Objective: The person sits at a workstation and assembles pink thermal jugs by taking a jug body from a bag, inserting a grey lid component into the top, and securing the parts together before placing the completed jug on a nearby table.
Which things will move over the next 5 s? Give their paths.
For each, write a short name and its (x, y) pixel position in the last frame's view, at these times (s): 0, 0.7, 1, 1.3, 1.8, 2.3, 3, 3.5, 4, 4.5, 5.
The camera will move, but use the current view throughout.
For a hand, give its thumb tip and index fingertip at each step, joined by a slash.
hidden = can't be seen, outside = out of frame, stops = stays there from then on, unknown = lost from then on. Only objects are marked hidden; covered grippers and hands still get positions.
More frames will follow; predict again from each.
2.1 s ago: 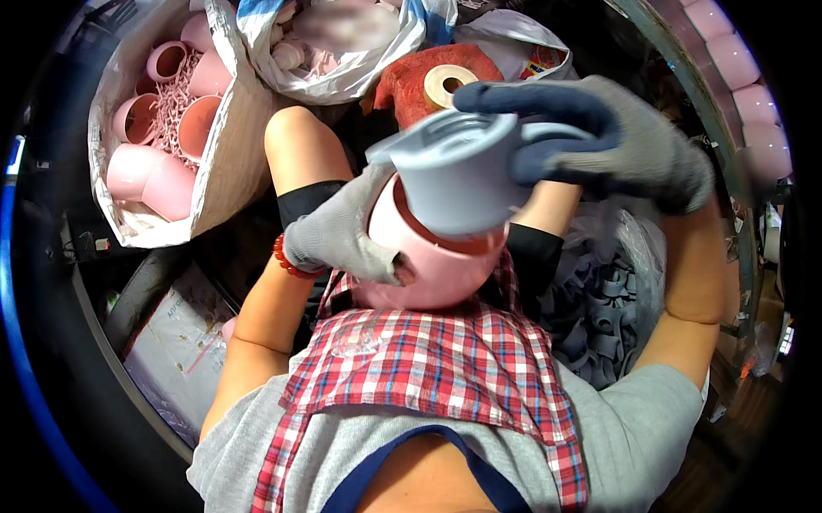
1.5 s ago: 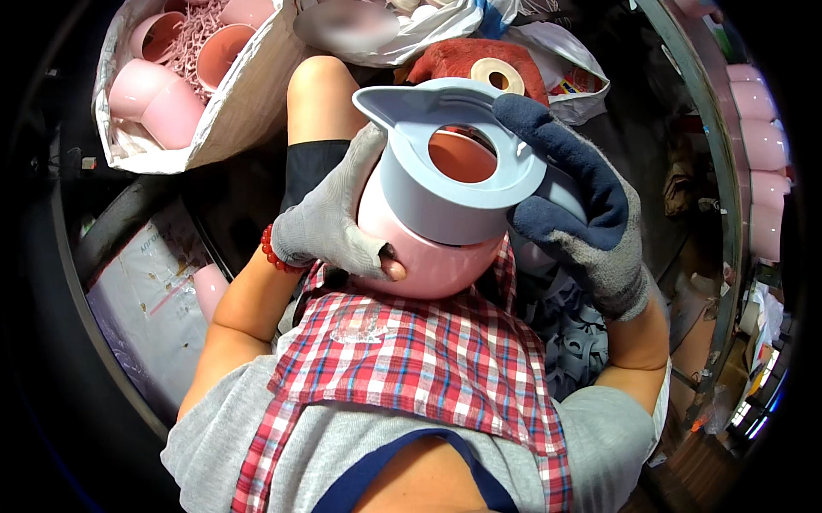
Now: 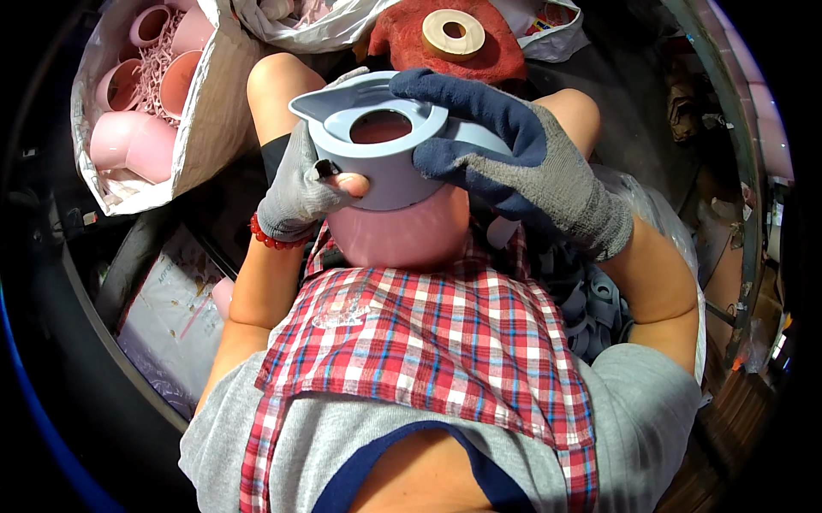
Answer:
pink jug body: (398, 228) (359, 214) (376, 244) (413, 253) (411, 273) (430, 269) (396, 137) (436, 44) (454, 27) (450, 33) (394, 61)
grey jug top with handle: (383, 144) (301, 135) (310, 187) (321, 328) (351, 397) (362, 372) (353, 53) outside outside outside outside
round wooden block with hole: (453, 33) (453, 33) (453, 33) (453, 33) (453, 33) (453, 33) outside hidden outside outside outside
left hand: (368, 187)/(374, 85) (281, 156)/(335, 86) (272, 194)/(313, 103) (327, 280)/(346, 120) (353, 308)/(370, 218) (355, 313)/(376, 272) (326, 98)/outside (468, 18)/outside (451, 54)/outside (460, 58)/outside (354, 60)/(335, 1)
right hand: (429, 167)/(404, 91) (469, 76)/(424, 54) (462, 139)/(423, 100) (488, 312)/(363, 149) (486, 296)/(371, 181) (410, 225)/(385, 167) (436, 57)/(432, 14) unknown

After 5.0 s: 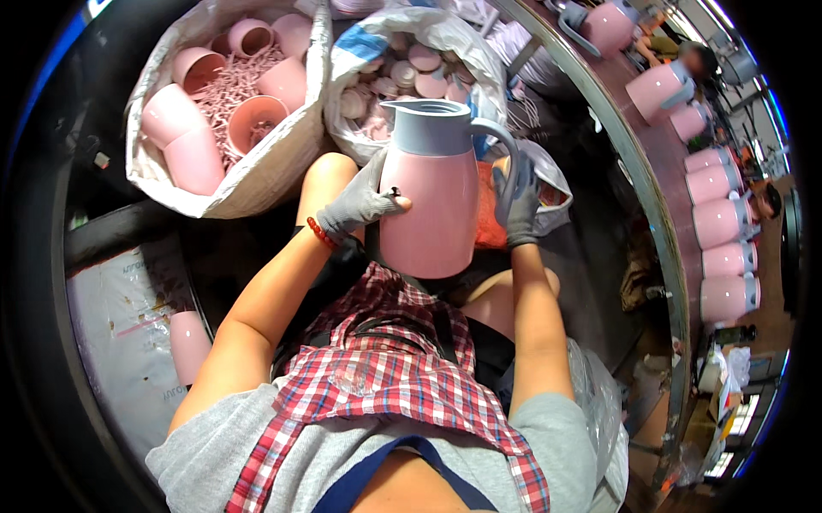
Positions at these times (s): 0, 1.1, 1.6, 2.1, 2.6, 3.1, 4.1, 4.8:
pink jug body: (428, 212) (663, 125) (643, 80) (643, 80) (643, 80) (643, 80) hidden hidden
grey jug top with handle: (432, 127) (703, 111) (666, 62) (666, 62) (666, 62) (666, 62) hidden hidden
round wooden block with hole: (502, 168) (486, 197) stops
pink jug body: (190, 346) (190, 346) (212, 348) (230, 239) (374, 277) (294, 280) (436, 286) (493, 305)
pink plastic sprue: hidden hidden hidden (225, 227) (360, 280) (626, 122) hidden hidden
left hand: (413, 206)/(413, 146) (173, 324)/(169, 321) (189, 329)/(175, 340) (213, 261)/(185, 248) (381, 323)/(350, 270) (264, 228)/(265, 241) (332, 281)/(326, 189) (329, 256)/(340, 216)
right hand: (499, 175)/(523, 155) (705, 131)/(698, 134) (662, 102)/(673, 102) (481, 120)/(469, 64) (383, 276)/(414, 249) (638, 160)/(627, 168) (562, 385)/(576, 378) (478, 377)/(501, 378)

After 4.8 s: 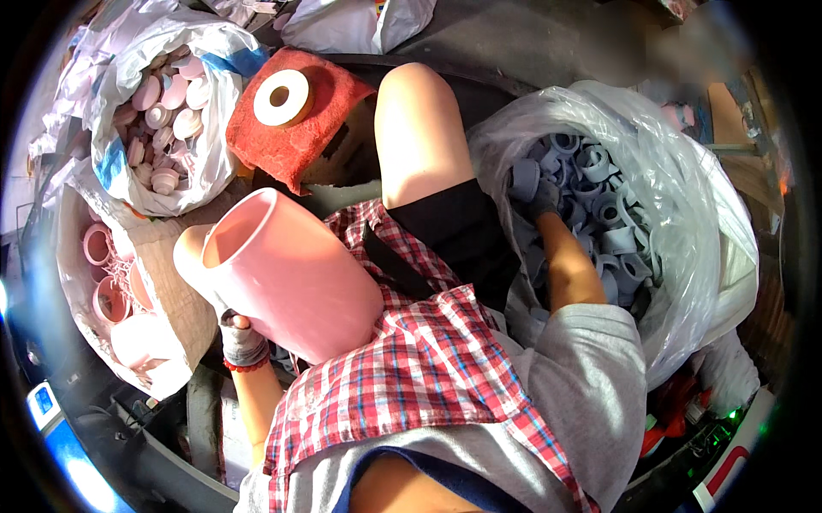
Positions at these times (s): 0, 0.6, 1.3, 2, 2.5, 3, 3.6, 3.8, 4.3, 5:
round wooden block with hole: (283, 97) (283, 97) (283, 97) (283, 97) (283, 97) (283, 97) (283, 97) (283, 97) (283, 97) (226, 22)
pink jug body: (293, 276) (312, 266) (294, 270) (326, 303) (339, 300) (321, 309) (343, 310) (338, 314) (339, 308) (212, 209)
grey jug top with handle: (524, 180) (579, 123) (516, 32) (259, 239) (277, 227) (276, 227) (272, 239) (271, 255) (274, 248) (166, 167)
left hand: (233, 320)/(226, 266) (254, 310)/(242, 242) (264, 332)/(225, 219) (286, 369)/(241, 233) (291, 356)/(255, 229) (253, 336)/(233, 208) (258, 309)/(233, 191) (261, 319)/(237, 204) (264, 314)/(236, 203) (202, 197)/(137, 163)
right hand: (515, 195)/(536, 175) (564, 151)/(563, 143) (578, 57)/(574, 42) (263, 202)/(272, 153) (307, 198)/(294, 153) (305, 198)/(303, 156) (330, 194)/(325, 150) (329, 230)/(310, 176) (326, 225)/(317, 175) (306, 119)/(283, 76)

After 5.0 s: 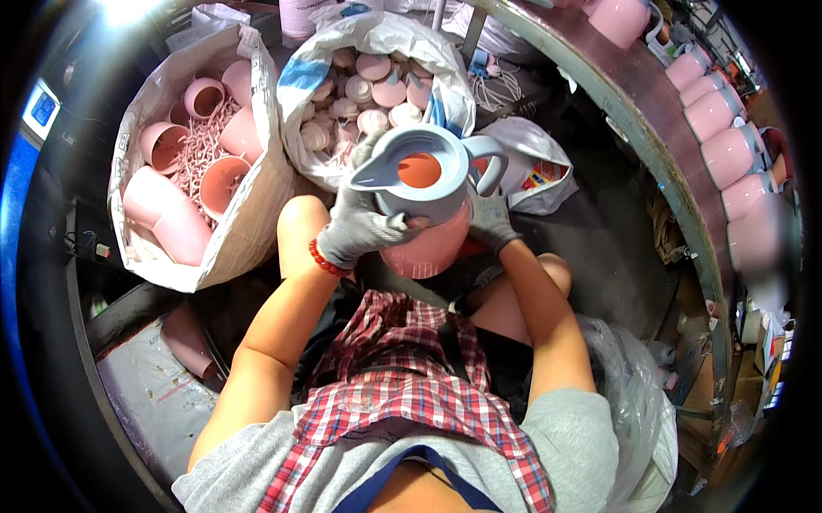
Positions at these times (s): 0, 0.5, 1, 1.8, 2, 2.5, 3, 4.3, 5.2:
round wooden block with hole: (532, 145) (604, 74) (495, 97) (518, 138) (513, 148) (500, 174) (485, 201) stops
pink jug body: (424, 241) (455, 225) (468, 204) (443, 209) (435, 213) (445, 192) (670, 79) (546, 98) (546, 98)
grey jug top with handle: (420, 173) (481, 160) (479, 159) (450, 173) (437, 178) (513, 138) (713, 52) hidden hidden
pink jug body: (190, 342) (190, 342) (190, 342) (190, 342) (190, 342) (190, 342) (190, 342) (192, 336) (148, 359)
left hand: (430, 228)/(389, 132) (480, 209)/(460, 124) (456, 223)/(434, 143) (425, 237)/(406, 153) (414, 242)/(400, 160) (358, 146)/(362, 129) (377, 167)/(359, 160) (176, 328)/(154, 326) (112, 376)/(123, 362)
right hand: (450, 217)/(465, 174) (550, 121)/(566, 64) (471, 129)/(490, 73) (512, 141)/(529, 124) (483, 181)/(500, 163) (558, 175)/(560, 165) (726, 82)/(723, 74) (656, 116)/(648, 99) (540, 206)/(561, 186)

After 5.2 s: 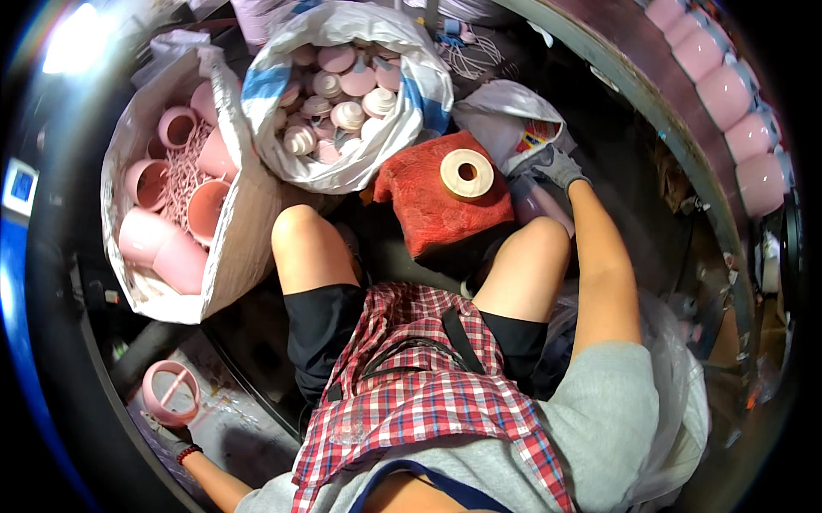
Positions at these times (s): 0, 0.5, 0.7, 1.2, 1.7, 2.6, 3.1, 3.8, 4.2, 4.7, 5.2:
pink jug body: (537, 205) (526, 281) (521, 305) (521, 295) (634, 125) outside outside outside outside hidden hidden
grey jug top with handle: hidden (533, 242) (529, 257) (580, 222) (713, 106) outside outside outside outside hidden hidden
pink jug body: (172, 391) (200, 259) (237, 242) (283, 271) (326, 231) (356, 168) (360, 232) (366, 325) (302, 343) (390, 318) (393, 307)
pink plastic sprue: (172, 389) (188, 323) (208, 312) (255, 342) (330, 247) (383, 153) (405, 232) (325, 351) hidden hidden hidden
left hand: (143, 414)/(152, 399) (133, 249)/(145, 240) (161, 228)/(169, 224) (234, 263)/(225, 259) (282, 229)/(284, 245) (262, 194)/(292, 171) (280, 278)/(239, 216) (351, 381)/(304, 357) (267, 360)/(245, 360) (356, 273)/(367, 236) (329, 282)/(351, 253)
right hand: (532, 168)/(550, 144) (515, 257)/(530, 238) (521, 262)/(532, 248) (523, 258)/(534, 250) (728, 188)/(713, 176) (415, 168)/(459, 125) (443, 245)/(438, 232) (340, 358)/(358, 333) (612, 30)/(587, 14) (439, 146)/(410, 109) (575, 368)/(585, 366)

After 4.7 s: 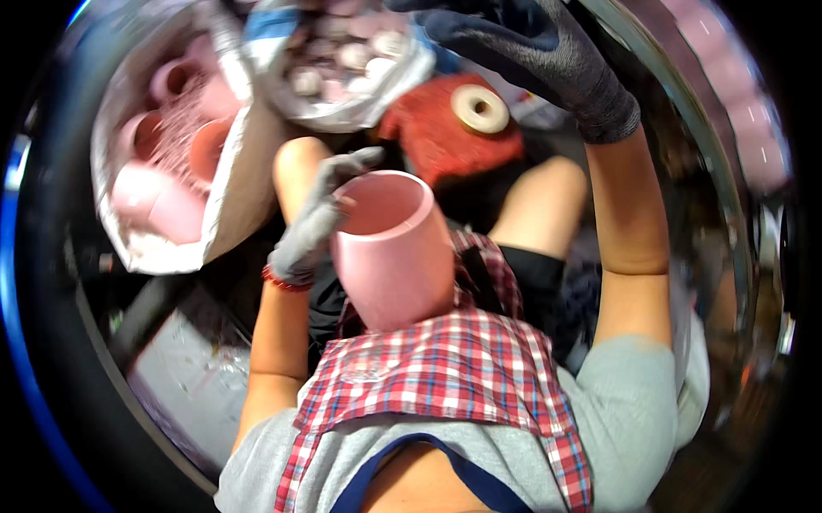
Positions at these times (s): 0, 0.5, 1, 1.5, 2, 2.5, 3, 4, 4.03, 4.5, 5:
pink jug body: (392, 250) (383, 243) (379, 253) (406, 259) (394, 249) (406, 262) (399, 304) (409, 302) (402, 304) (412, 307) (408, 302)
grey jug top with handle: hidden hidden hidden hidden hidden (645, 192) (433, 211) (425, 219) (416, 222) (433, 226) (420, 218)
left hand: (352, 198)/(364, 162) (325, 218)/(347, 191) (312, 244)/(332, 204) (358, 285)/(377, 182) (352, 274)/(369, 168) (351, 286)/(414, 179) (345, 322)/(404, 202) (324, 293)/(393, 153) (342, 291)/(394, 150) (422, 280)/(421, 159) (408, 265)/(411, 155)
right hand: (439, 37)/(406, 6) (584, 316)/(594, 315) (536, 287)/(539, 270) (552, 296)/(556, 283) (567, 318)/(573, 307) (688, 233)/(683, 210) (519, 186)/(503, 146) (502, 208)/(486, 177) (503, 208)/(486, 180) (495, 230)/(487, 198) (487, 204)/(473, 178)

